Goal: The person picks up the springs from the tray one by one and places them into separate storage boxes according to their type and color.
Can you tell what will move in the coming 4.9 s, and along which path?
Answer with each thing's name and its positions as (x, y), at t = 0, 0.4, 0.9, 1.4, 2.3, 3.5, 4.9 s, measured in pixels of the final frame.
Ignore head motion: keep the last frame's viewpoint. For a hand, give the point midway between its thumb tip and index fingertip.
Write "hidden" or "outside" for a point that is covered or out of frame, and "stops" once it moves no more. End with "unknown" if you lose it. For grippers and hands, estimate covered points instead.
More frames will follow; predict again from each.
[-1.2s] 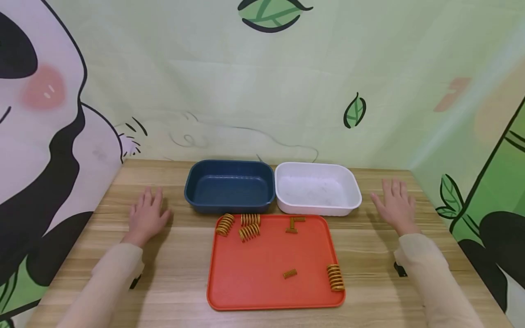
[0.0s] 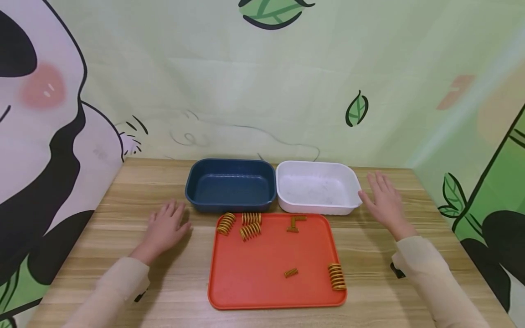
left hand: (190, 209) (197, 212) (205, 215) (210, 218) (219, 225) stops
right hand: (353, 181) (349, 183) (343, 188) (337, 190) (327, 192) (312, 206) (297, 219)

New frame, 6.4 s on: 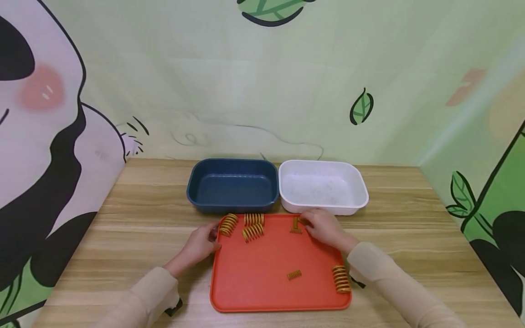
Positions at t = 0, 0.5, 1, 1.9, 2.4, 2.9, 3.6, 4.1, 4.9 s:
small yellow spring: (303, 220) (301, 223) (300, 224) (300, 222) (301, 215) (300, 210) (302, 203) (302, 199) (305, 192)
right hand: (295, 217) (295, 218) (296, 218) (296, 215) (296, 210) (297, 206) (297, 200) (297, 197) (301, 190)

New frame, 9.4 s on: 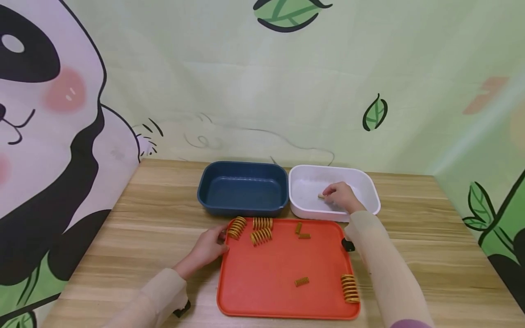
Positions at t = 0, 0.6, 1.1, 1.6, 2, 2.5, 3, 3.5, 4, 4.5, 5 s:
right hand: (316, 195) (316, 195) (317, 191) (317, 190) (316, 192) (313, 195) (310, 199) (308, 201) (306, 205) (302, 210) (300, 216)

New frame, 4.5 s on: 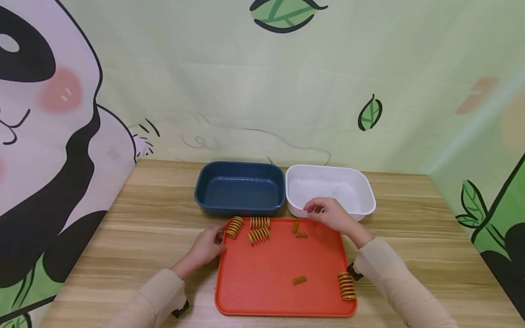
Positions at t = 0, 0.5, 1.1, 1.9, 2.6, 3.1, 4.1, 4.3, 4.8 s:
small yellow spring: (302, 235) (302, 235) (302, 235) (302, 235) (302, 235) (299, 235) (317, 253) (318, 256) (320, 257)
right hand: (299, 209) (297, 215) (295, 221) (291, 223) stops

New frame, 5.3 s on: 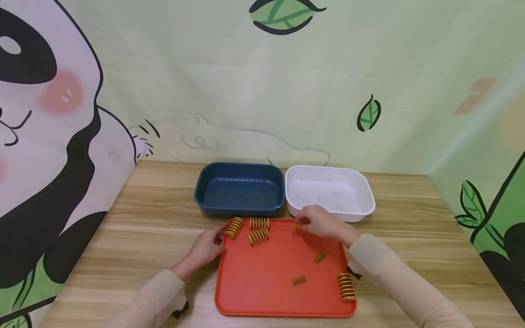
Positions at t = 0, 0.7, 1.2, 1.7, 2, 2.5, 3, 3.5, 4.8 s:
small yellow spring: (297, 226) (300, 216) (304, 207) (306, 202) (306, 201) stops
right hand: (292, 221) (296, 212) (300, 205) (302, 201) (302, 199) stops

